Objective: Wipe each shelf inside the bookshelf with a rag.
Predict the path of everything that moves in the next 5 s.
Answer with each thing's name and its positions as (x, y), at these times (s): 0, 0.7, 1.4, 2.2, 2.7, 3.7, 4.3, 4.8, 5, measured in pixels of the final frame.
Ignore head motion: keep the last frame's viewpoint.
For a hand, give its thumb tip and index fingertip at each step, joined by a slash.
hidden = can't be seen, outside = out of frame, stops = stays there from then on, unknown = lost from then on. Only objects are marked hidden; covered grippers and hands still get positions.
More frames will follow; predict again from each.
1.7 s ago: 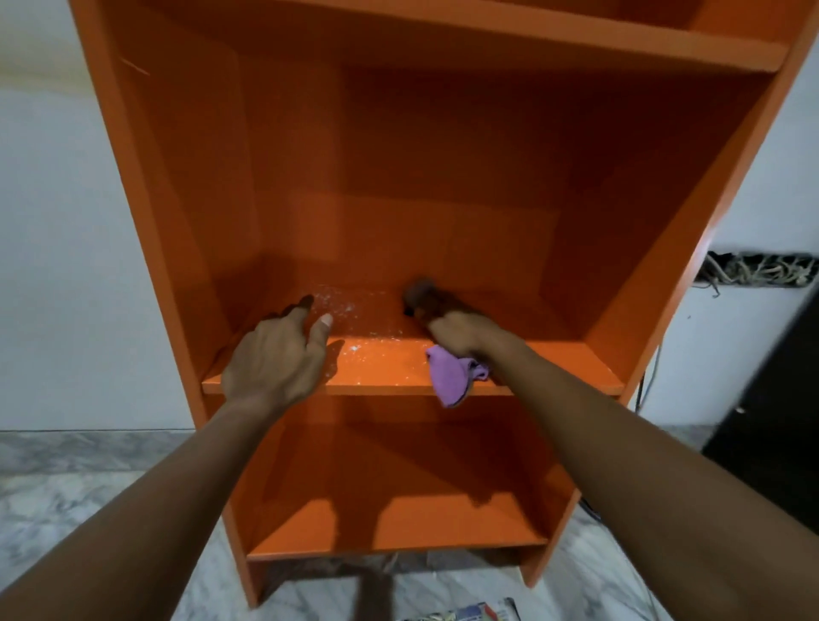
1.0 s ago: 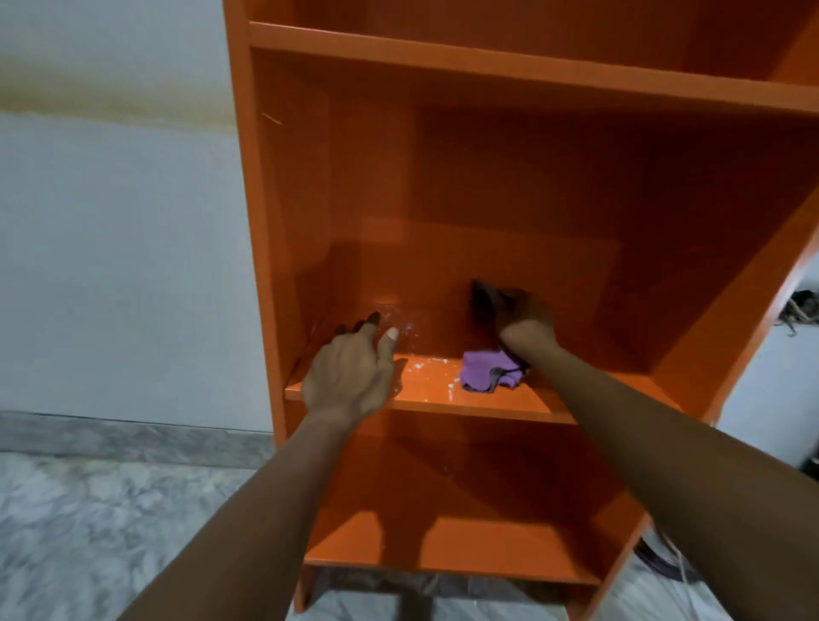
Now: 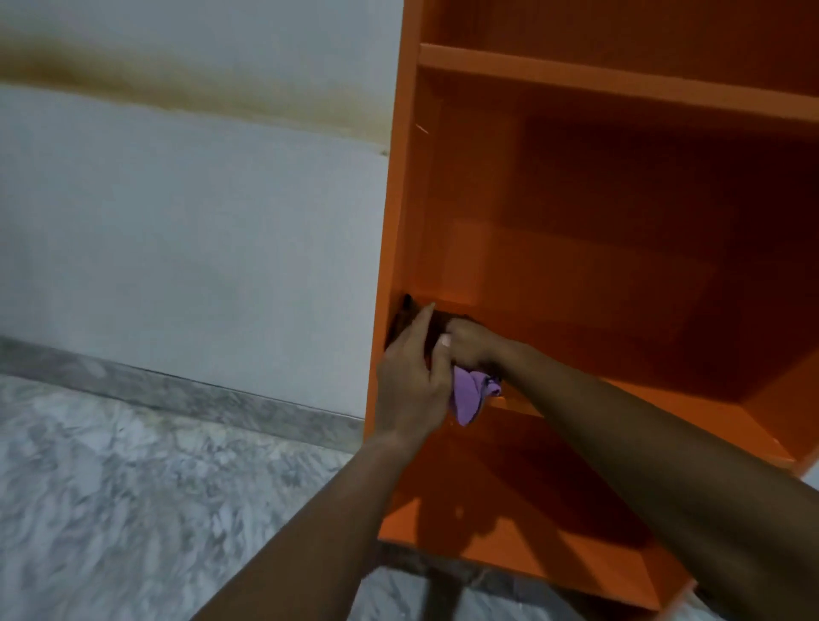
gray and purple rag: (470, 385) (542, 421) (471, 438) (408, 399) (460, 467) (701, 476) (596, 507) (586, 375) (560, 364)
left hand: (440, 333)/(427, 301) (419, 386)/(370, 353) (387, 365)/(363, 334) (350, 355)/(387, 353) (425, 413)/(415, 350) (581, 408)/(561, 369) (548, 364)/(527, 334) (490, 351)/(469, 326) (484, 343)/(463, 315)
right hand: (436, 329)/(428, 319) (570, 344)/(554, 321) (436, 350)/(431, 349) (411, 373)/(385, 346) (437, 425)/(423, 401) (684, 385)/(671, 390) (583, 428)/(553, 399) (577, 326)/(581, 323) (528, 315)/(529, 322)

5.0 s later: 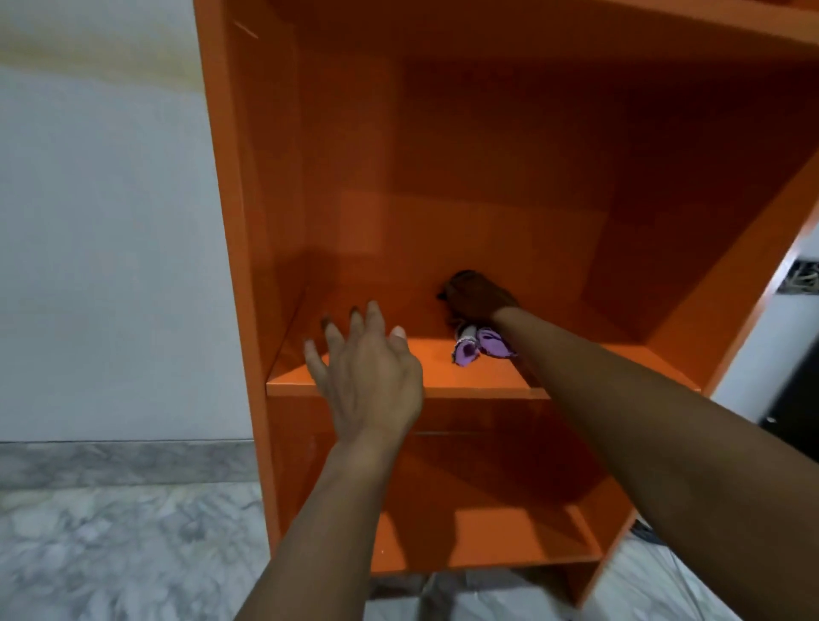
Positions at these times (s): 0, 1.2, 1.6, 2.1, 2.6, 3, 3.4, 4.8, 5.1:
gray and purple rag: (479, 335) (519, 430) (470, 465) (501, 344) (454, 346) (417, 421) (363, 495) (622, 516) (565, 535)
left hand: (391, 324)/(363, 295) (420, 356)/(398, 327) (408, 334)/(386, 314) (404, 330)/(374, 310) (389, 311)/(364, 297) (352, 333)/(335, 302) (240, 363)/(240, 322) (499, 487)/(481, 398) (500, 531)/(497, 459)
right hand: (440, 289)/(442, 297) (508, 350)/(500, 355) (451, 372)/(431, 349) (490, 292)/(485, 293) (423, 296)/(414, 291) (357, 335)/(344, 327) (312, 402)/(275, 385) (674, 446)/(670, 421) (609, 468)/(597, 455)

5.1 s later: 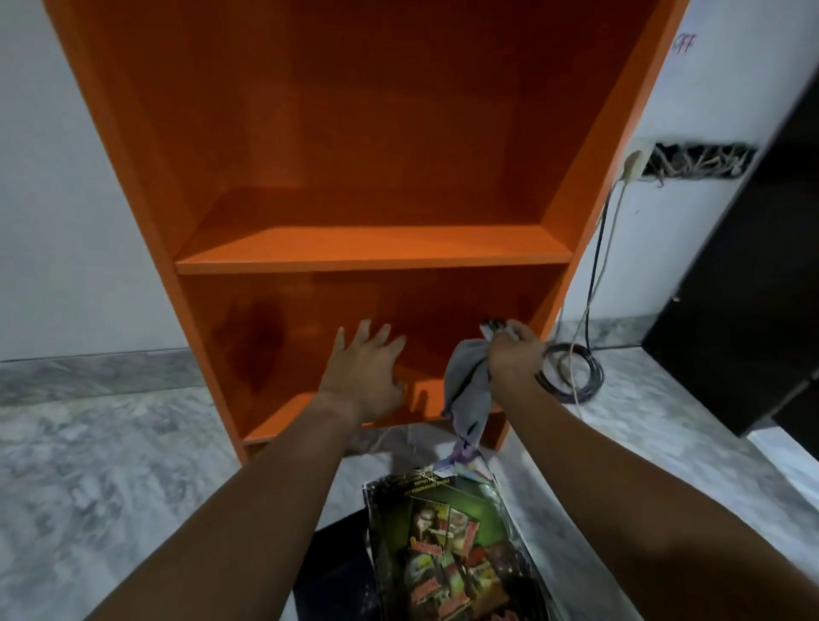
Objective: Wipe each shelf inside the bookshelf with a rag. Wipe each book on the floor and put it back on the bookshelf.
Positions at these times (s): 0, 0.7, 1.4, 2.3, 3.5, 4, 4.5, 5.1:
gray and purple rag: (470, 388) (451, 366) (276, 413) (283, 378) (395, 397) (258, 427) (312, 464) (499, 610)
worn green and black Misteri magazine: (450, 563) (450, 563) (450, 563) (450, 563) (450, 563) (450, 563) (450, 563) (436, 544)
left hand: (403, 379)/(405, 328) (329, 396)/(321, 376) (258, 449)/(251, 442) (232, 406)/(221, 402) (245, 441)/(238, 431) (248, 444)/(233, 431) (249, 467)/(247, 458) outside
right hand: (506, 332)/(499, 325) (425, 366)/(436, 356) (291, 423)/(274, 403) (257, 344)/(260, 342) (393, 410)/(400, 392) (270, 441)/(255, 423) (333, 458)/(295, 463) (504, 562)/(494, 545)

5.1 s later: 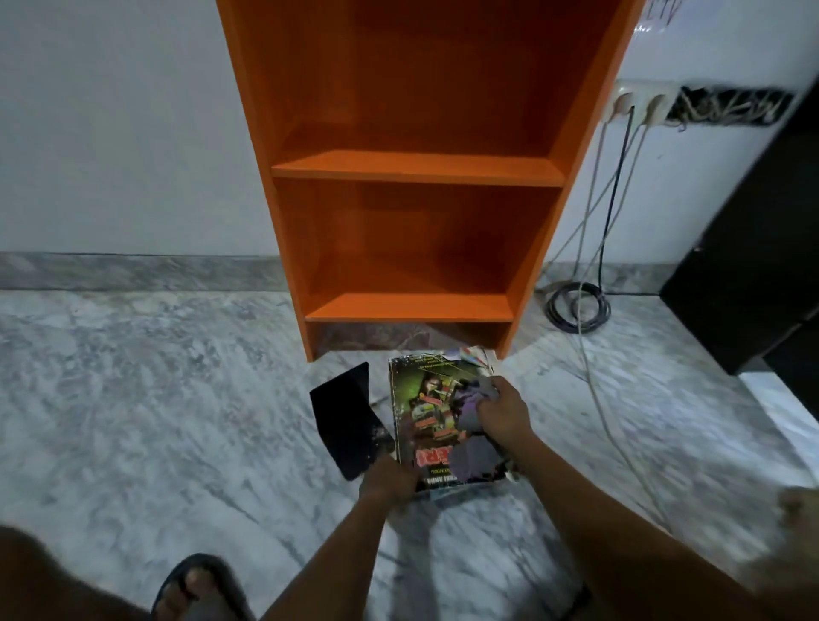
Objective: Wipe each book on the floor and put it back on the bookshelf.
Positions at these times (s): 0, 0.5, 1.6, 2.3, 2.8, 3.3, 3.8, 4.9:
gray and purple rag: (475, 429) (445, 439) (508, 436) (485, 445) (480, 378) (415, 383) (483, 392) (429, 356)
worn green and black Misteri magazine: (443, 420) (451, 407) (466, 309) (437, 319) (440, 357) (433, 411) (425, 389) (382, 301)
left hand: (433, 464)/(402, 463) (430, 453)/(438, 436) (420, 361)/(432, 300) (415, 358)/(419, 308) (415, 321)/(395, 314) (406, 334)/(440, 346) (398, 321)/(431, 329) (409, 312)/(411, 295)
right hand: (482, 400)/(477, 391) (445, 427)/(434, 408) (510, 349)/(480, 371) (483, 356)/(448, 370) (448, 351)/(445, 346) (415, 349)/(408, 326) (456, 332)/(452, 348) (398, 372)/(396, 340)

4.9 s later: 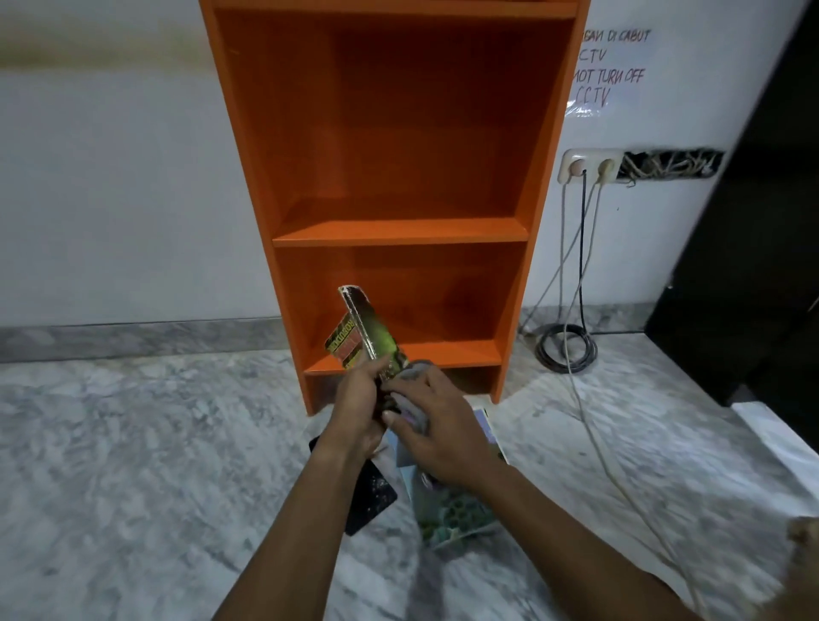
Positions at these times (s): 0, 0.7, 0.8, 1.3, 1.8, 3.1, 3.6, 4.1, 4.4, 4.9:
gray and purple rag: (412, 394) (485, 467) (489, 459) (472, 385) (433, 257) (385, 271) (455, 444) (465, 490) (432, 449) (472, 400)
worn green and black Misteri magazine: (371, 348) (426, 390) (416, 388) (389, 354) (333, 191) (271, 125) (275, 144) stops
blue math textbook: (450, 497) (450, 497) (450, 497) (450, 497) (450, 497) (450, 497) (450, 497) (431, 427) (437, 414) (447, 447)
left hand: (392, 356)/(394, 340) (388, 350)/(402, 340) (376, 350)/(390, 341) (357, 406)/(357, 369) (306, 244)/(302, 208) (294, 203)/(269, 190) (410, 439)/(400, 436) (436, 485)/(428, 476) (430, 466)/(433, 433) (435, 464)/(450, 417)
right hand: (384, 410)/(382, 381) (446, 390)/(436, 413) (462, 371)/(436, 391) (442, 333)/(457, 338) (406, 189)/(425, 195) (353, 223)/(364, 220) (446, 399)/(457, 411) (463, 481)/(463, 461) (434, 454)/(426, 427) (475, 371)/(468, 353)

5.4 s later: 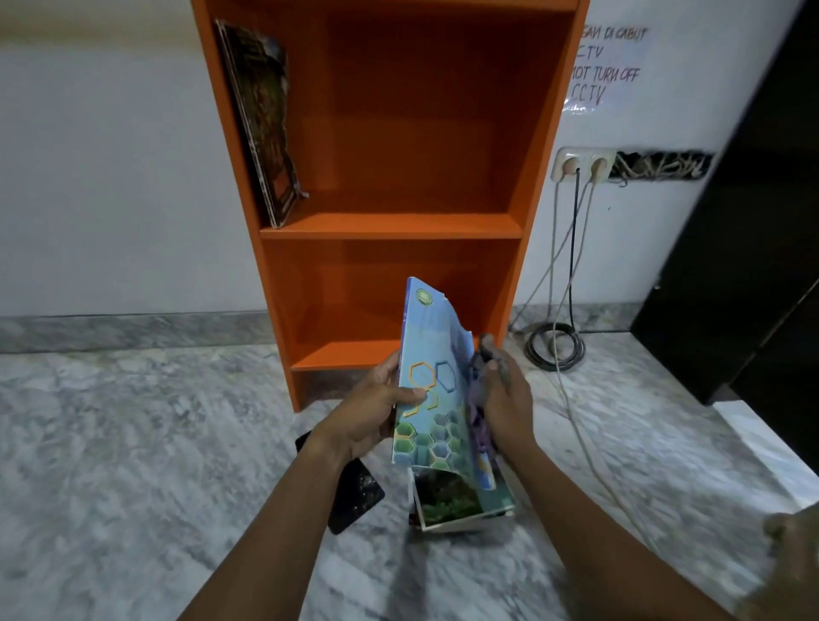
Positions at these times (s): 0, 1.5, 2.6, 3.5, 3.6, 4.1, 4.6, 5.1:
gray and purple rag: (480, 397) (379, 412) (447, 439) (464, 404) (467, 408) (449, 300) (373, 206) (350, 244)
blue math textbook: (438, 387) (330, 378) (368, 353) (377, 351) (376, 343) (364, 235) (295, 93) (268, 109)
left hand: (425, 390)/(425, 348) (348, 359)/(362, 374) (341, 328)/(340, 332) (371, 324)/(394, 326) (354, 312)/(378, 314) (346, 308)/(344, 279) (302, 156)/(292, 144) (278, 178)/(267, 171)
right hand: (490, 361)/(484, 344) (364, 446)/(354, 412) (424, 373)/(423, 385) (444, 312)/(423, 324) (430, 317)/(424, 317) (429, 212)/(434, 222) (370, 124)/(377, 128) (339, 178)/(343, 186)

